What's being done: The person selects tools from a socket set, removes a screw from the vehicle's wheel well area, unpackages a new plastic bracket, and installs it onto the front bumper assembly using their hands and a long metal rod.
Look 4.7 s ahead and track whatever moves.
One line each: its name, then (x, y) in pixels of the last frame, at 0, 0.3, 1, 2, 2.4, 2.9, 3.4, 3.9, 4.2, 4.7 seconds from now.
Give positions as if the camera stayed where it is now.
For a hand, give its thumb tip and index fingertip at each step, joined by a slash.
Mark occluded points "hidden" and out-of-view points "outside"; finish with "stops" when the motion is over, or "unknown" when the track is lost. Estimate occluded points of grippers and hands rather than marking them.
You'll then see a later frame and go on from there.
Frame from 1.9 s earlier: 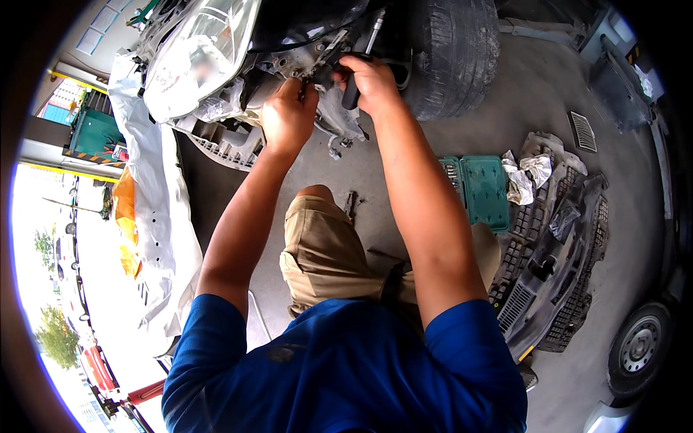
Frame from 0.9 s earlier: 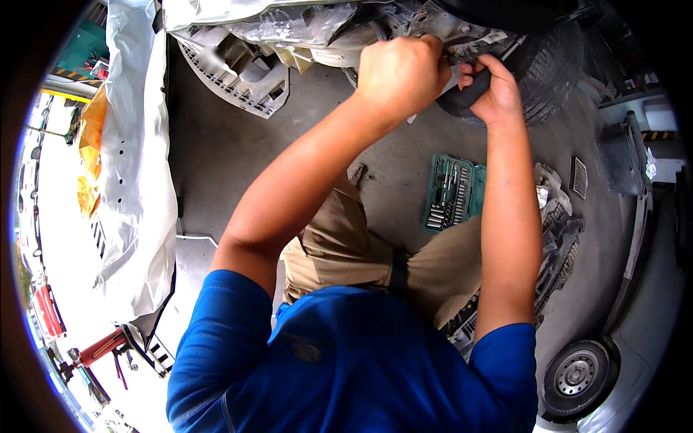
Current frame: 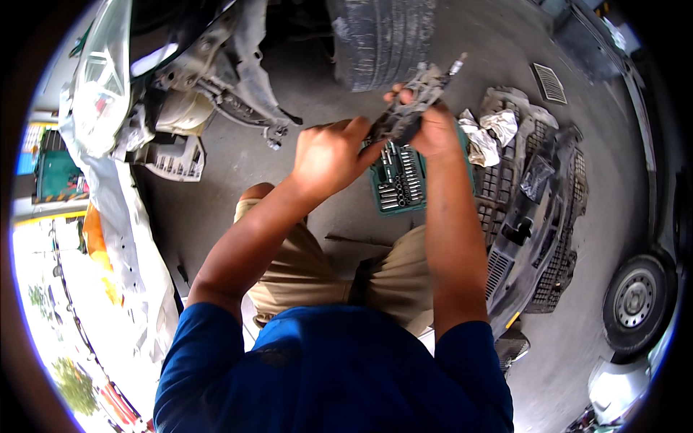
dusty gray plastic bracket: (409, 103) (404, 112) (466, 209) (461, 283) (457, 289) stops
black-handled screwdriver: (433, 95) (432, 106) (489, 223) (501, 258) (428, 228) (423, 228) (431, 233) (447, 250) stops
curved black plastic bracket: (536, 176) (536, 176) (536, 176) (536, 176) (536, 176) (536, 176) (536, 176) (536, 176) (539, 171) (467, 180)
clear plastic bag: (536, 176) (536, 176) (536, 176) (536, 176) (536, 176) (536, 176) (536, 176) (536, 176) (538, 171) (467, 180)
left hand: (380, 143)/(360, 135) (371, 154)/(356, 143) (380, 202)/(388, 199) (379, 220)/(381, 219) (405, 217)/(404, 216) (408, 221)/(407, 223) (454, 245)/(455, 244) (374, 233)/(374, 234) (360, 232)/(359, 233) (397, 204)/(396, 210)
right hand: (408, 94)/(402, 85) (404, 105)/(400, 101) (471, 214)/(476, 217) (498, 247)/(493, 250) (415, 226)/(414, 225) (411, 226)/(410, 228) (418, 248)/(421, 245) (474, 232)/(472, 237) (530, 190)/(536, 196) (475, 196)/(474, 196)

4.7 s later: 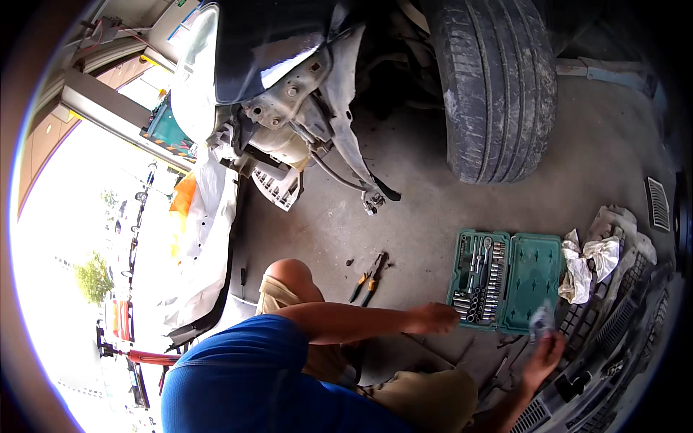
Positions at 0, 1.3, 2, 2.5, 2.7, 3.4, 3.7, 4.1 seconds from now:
curved black plastic bracket: (542, 319) (439, 242) (526, 244) (425, 202) (415, 229) (433, 256) (424, 215) (426, 214)
clear plastic bag: (542, 319) (440, 240) (527, 244) (430, 209) (432, 231) (455, 265) (470, 243) (472, 222)
left hand: (461, 319)/(459, 323) (449, 275)/(446, 278) (408, 275)/(400, 275) (424, 268)/(430, 202) (430, 257)/(444, 233) (425, 264)/(425, 261) (414, 222)/(422, 236) (423, 229)/(423, 248)
right hand: (546, 337)/(546, 335) (463, 273)/(467, 272) (532, 254)/(539, 256) (447, 251)/(456, 248) (447, 246)/(454, 240) (529, 269)/(534, 267) (490, 265)/(494, 256) (498, 237)/(492, 233)

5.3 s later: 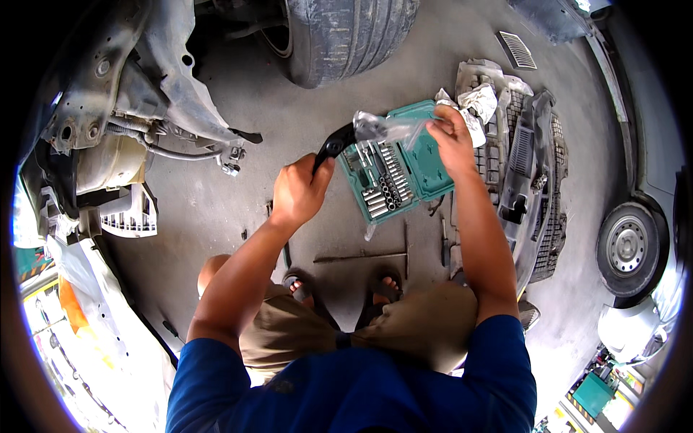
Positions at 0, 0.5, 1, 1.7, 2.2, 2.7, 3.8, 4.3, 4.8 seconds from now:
curved black plastic bracket: (339, 141) (345, 156) (320, 135) (361, 113) (309, 118) (277, 113) (272, 113) (261, 116) (251, 123)
clear plastic bag: (390, 128) (376, 153) (439, 132) (303, 268) stops
left hand: (331, 160)/(317, 176) (332, 173)/(315, 189) (301, 166)/(290, 182) (341, 176)/(319, 128) (276, 150)/(258, 116) (263, 154)/(251, 128) (228, 158)/(218, 130) (205, 153)/(210, 130) (201, 160)/(204, 140)
right hand: (431, 117)/(437, 107) (371, 147)/(376, 141) (442, 138)/(444, 142) (370, 155)/(362, 132) (358, 114)/(349, 103) (320, 110)/(314, 95) (322, 74)/(318, 87) (321, 74)/(307, 101) (314, 89)/(300, 108)

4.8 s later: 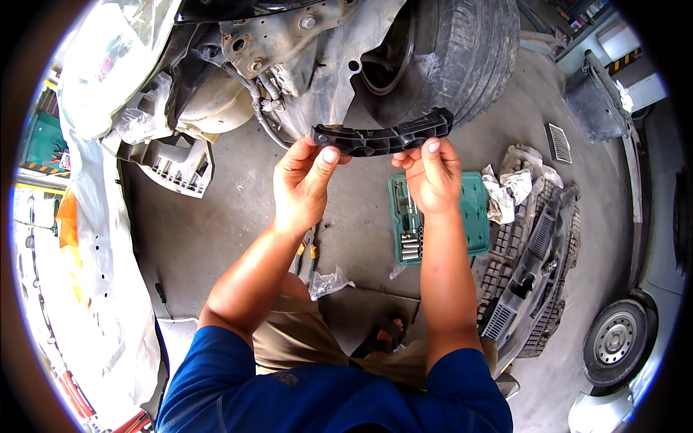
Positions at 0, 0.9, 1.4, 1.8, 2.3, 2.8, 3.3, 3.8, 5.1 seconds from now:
curved black plastic bracket: (382, 140) (365, 129) (294, 51) (291, 36) (275, 45) (272, 41) (270, 36) (256, 31) (263, 24)
left hand: (333, 148)/(337, 133) (323, 148)/(326, 136) (255, 73)/(237, 76) (255, 72)/(227, 82) (233, 66)/(218, 78) (229, 60)/(223, 67) (239, 55)/(224, 66) (197, 46)/(210, 69) (213, 46)/(201, 59)
right hand: (434, 137)/(417, 146) (411, 121)/(402, 124) (350, 51)/(346, 35) (338, 36)/(370, 14) (336, 36)/(356, 25) (334, 22)/(349, 21) (343, 15)/(350, 16) (352, 5)/(342, 19) (350, 7)/(350, 14)

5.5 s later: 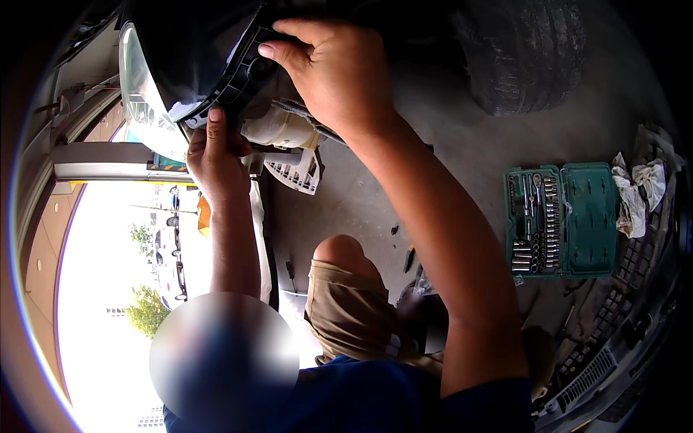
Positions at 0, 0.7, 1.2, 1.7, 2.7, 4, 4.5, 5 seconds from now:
curved black plastic bracket: (238, 76) (239, 82) (229, 102) (230, 93) (258, 78) hidden hidden hidden
left hand: (213, 111)/(222, 127) (206, 119)/(227, 123) (201, 122)/(226, 117) (208, 125)/(227, 122) (248, 110)/(247, 128) (445, 198)/(446, 201) (441, 267)/(443, 256) (416, 291)/(426, 287)
right hand: (266, 52)/(281, 30) (273, 41)/(288, 22) (276, 40)/(287, 22) (275, 43)/(288, 22) (289, 52)/(305, 28) (564, 313)/(565, 315) (500, 310)/(505, 305) (494, 310)/(494, 302)

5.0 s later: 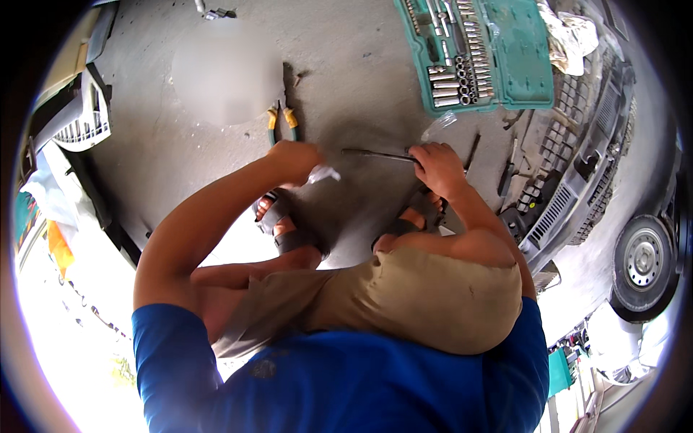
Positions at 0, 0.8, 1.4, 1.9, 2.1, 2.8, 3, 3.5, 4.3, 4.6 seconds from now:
clear plastic bag: (322, 173) (346, 192) (349, 172) (334, 170) stops
metal T-handle wrench: (398, 157) (417, 141) (407, 142) stops
pliers with yellow and green handles: (283, 111) (283, 111) (283, 111) (283, 111) (283, 111) (282, 113) (286, 111) (297, 117) (148, 211) hidden
small metal screw: (299, 78) (299, 78) (299, 78) (299, 78) (299, 78) (326, 79) (334, 79) (355, 81) outside hidden
left hand: (304, 177)/(315, 166) (345, 197)/(344, 182) (342, 175)/(350, 162) (368, 122)/(365, 112) (385, 159)/(383, 148) (285, 85)/(267, 81) (294, 94)/(272, 91) (307, 72)/(294, 64) unknown
right hand: (419, 162)/(417, 153) (437, 156)/(439, 151) (526, 103)/(525, 104) (558, 110)/(551, 123) (506, 83)/(498, 104) (347, 93)/(342, 74) (313, 81)/(300, 68) (355, 90)/(358, 82) outside unknown

